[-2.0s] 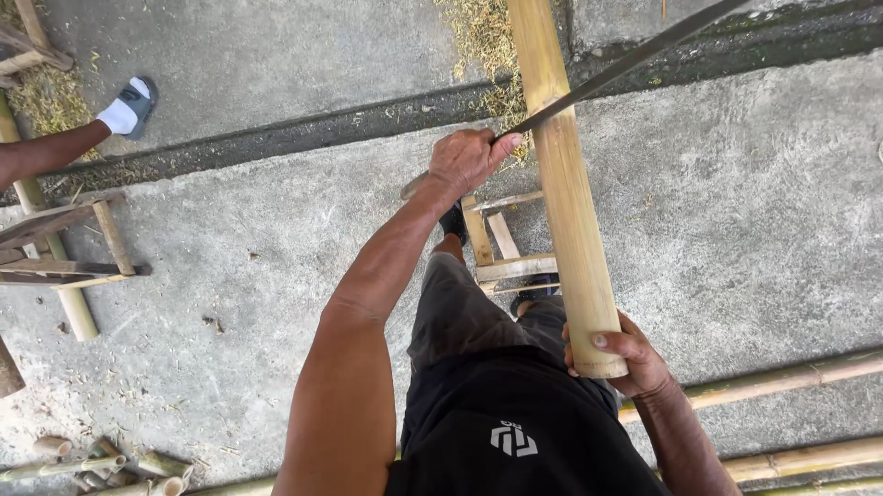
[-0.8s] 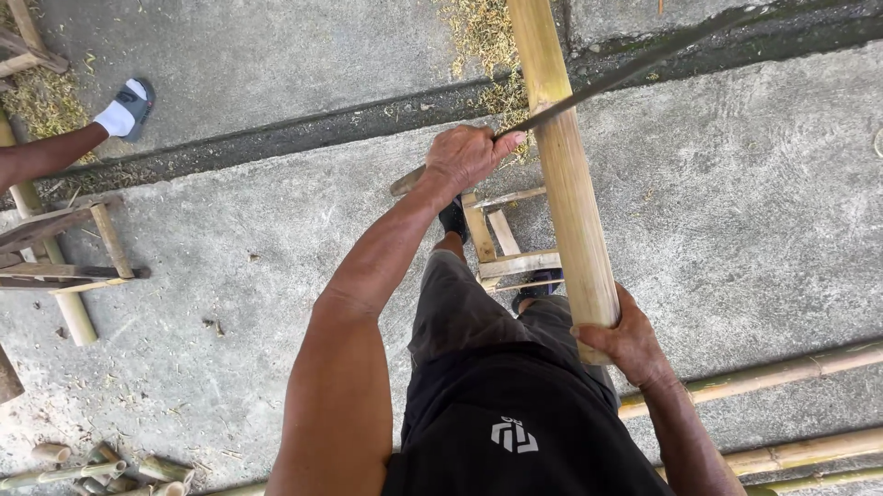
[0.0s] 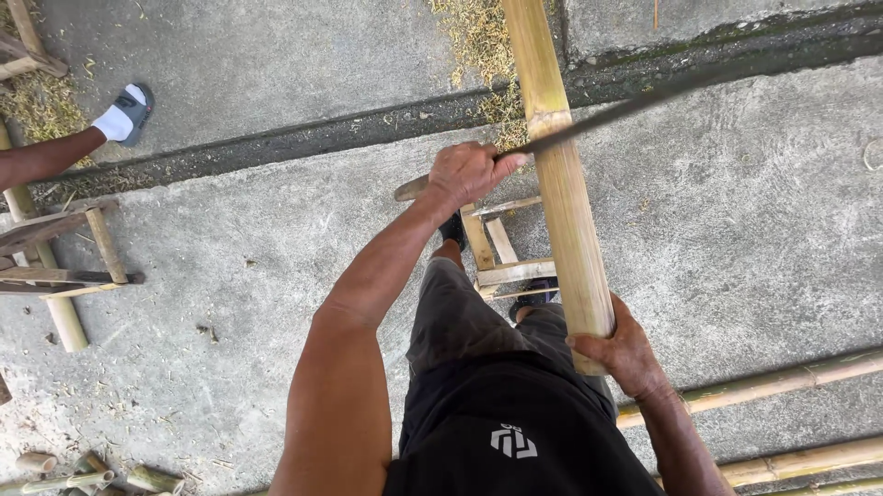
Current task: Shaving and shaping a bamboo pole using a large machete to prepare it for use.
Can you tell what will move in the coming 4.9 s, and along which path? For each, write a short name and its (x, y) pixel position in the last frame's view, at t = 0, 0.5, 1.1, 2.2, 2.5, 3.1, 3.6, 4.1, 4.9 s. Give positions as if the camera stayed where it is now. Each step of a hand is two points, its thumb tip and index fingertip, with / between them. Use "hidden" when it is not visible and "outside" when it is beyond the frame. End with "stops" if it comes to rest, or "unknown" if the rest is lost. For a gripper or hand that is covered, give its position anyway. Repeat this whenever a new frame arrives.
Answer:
machete: (573, 131) (569, 96) (580, 92) (572, 185) (557, 153) (562, 146) (568, 141) (550, 104) (510, 67)
left hand: (516, 158)/(486, 170) (509, 140)/(482, 161) (509, 141)/(484, 162) (517, 203)/(477, 210) (507, 167)/(469, 179) (512, 167)/(475, 180) (518, 162)/(479, 180) (508, 145)/(488, 152) (480, 99)/(469, 126)
right hand: (570, 341)/(600, 293) (567, 341)/(598, 297) (574, 348)/(596, 304) (570, 354)/(590, 304) (565, 355)/(590, 306) (563, 357)/(591, 305) (562, 355)/(596, 304) (569, 362)/(602, 310) (570, 362)/(603, 308)

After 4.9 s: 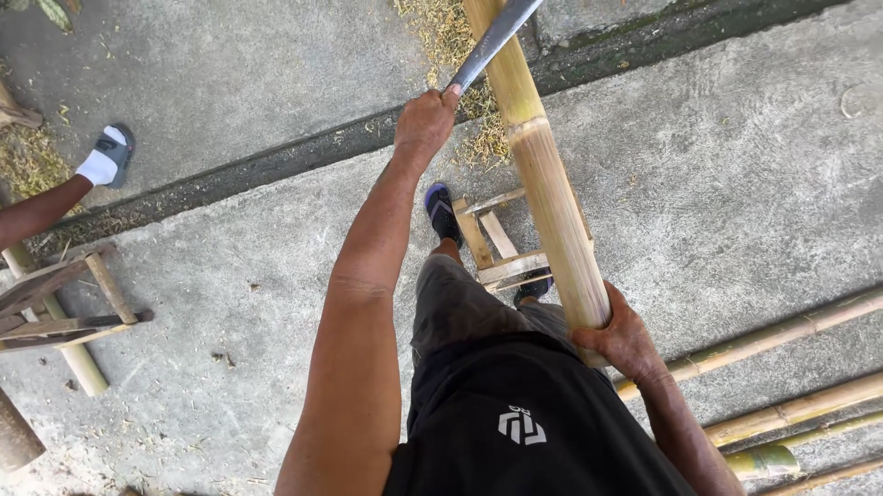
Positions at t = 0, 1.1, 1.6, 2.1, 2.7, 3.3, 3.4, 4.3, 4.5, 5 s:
machete: (483, 52) (514, 70) (540, 93) (522, 80) (480, 22) (562, 102) (543, 88) (533, 106) (511, 80) (536, 93)
thick shaved bamboo pole: (548, 185) (548, 185) (548, 183) (551, 186) (557, 187) (561, 192) (559, 193) (555, 202) stops
left hand: (456, 88)/(450, 116) (495, 106)/(475, 127) (499, 120)/(481, 133) (493, 117)/(482, 137) (461, 50)/(451, 75) (514, 129)/(490, 142) (510, 123)/(487, 139) (497, 148)/(496, 169) (480, 124)/(480, 148) (496, 111)/(476, 129)
right hand: (573, 340)/(602, 283) (570, 332)/(595, 276) (573, 332)/(593, 279) (574, 333)/(590, 284) (600, 350)/(582, 313) (601, 347)/(587, 308) (601, 348)/(586, 309) (632, 355)/(573, 330) (622, 355)/(580, 330) (612, 357)/(591, 311)

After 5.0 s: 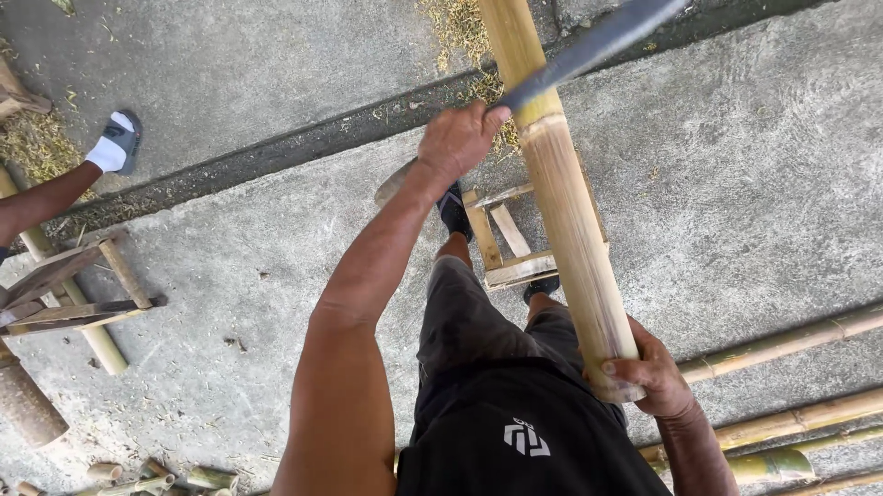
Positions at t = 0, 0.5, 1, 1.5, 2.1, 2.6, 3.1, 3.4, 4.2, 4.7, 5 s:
machete: (541, 80) (528, 66) (535, 70) (549, 86) (544, 83) (563, 100) (528, 67) (526, 71) (564, 118) (557, 109) (527, 74)
left hand: (497, 101)/(477, 118) (507, 99)/(486, 114) (508, 96)/(487, 110) (515, 117)/(491, 126) (512, 118)/(494, 130) (513, 113)/(496, 127) (509, 106)/(493, 124) (510, 110)/(497, 127) (524, 161)/(511, 176) (516, 142)/(496, 160) (496, 97)/(475, 113)
right hand: (611, 367)/(593, 314) (603, 358)/(589, 311) (600, 355)/(591, 305) (601, 351)/(592, 303) (603, 350)/(588, 310) (598, 352)/(581, 312) (603, 355)/(581, 316) (606, 354)/(583, 315) (609, 347)/(580, 317) (598, 353)/(586, 307) (583, 360)/(594, 298)

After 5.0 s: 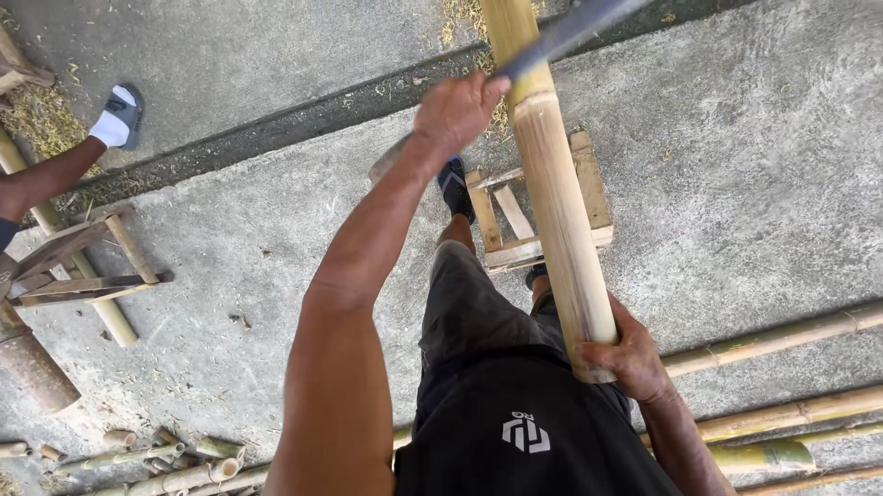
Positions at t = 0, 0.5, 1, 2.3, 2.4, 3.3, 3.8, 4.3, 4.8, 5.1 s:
machete: (535, 54) (527, 56) (571, 97) (557, 112) (555, 112) (510, 79) (548, 92) (565, 117) (548, 80) (570, 120)
left hand: (501, 77)/(479, 94) (507, 96)/(489, 111) (520, 131)/(503, 140) (521, 133)/(480, 151) (518, 133)/(478, 149) (500, 107)/(476, 138) (514, 130)/(476, 154) (520, 144)/(489, 162) (514, 130)/(483, 149) (513, 144)/(483, 154)
right hand: (580, 352)/(595, 289) (577, 344)/(597, 284) (581, 336)/(591, 281) (566, 340)/(589, 281) (565, 339)/(589, 282) (555, 334)/(579, 285) (562, 343)/(576, 294) stops

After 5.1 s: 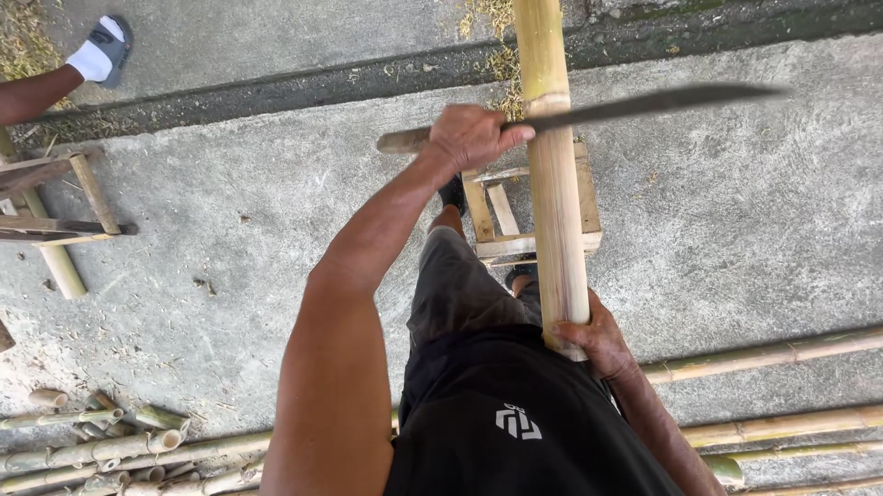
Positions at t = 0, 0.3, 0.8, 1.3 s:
machete: (579, 116) (533, 54) (571, 160) (561, 72)
left hand: (524, 133)/(490, 142) (509, 79)/(481, 116) (533, 181)/(493, 183) (526, 117)/(487, 133)
right hand: (555, 328)/(570, 286) (579, 322)/(560, 288) (573, 319)/(566, 285) (567, 325)/(566, 289)

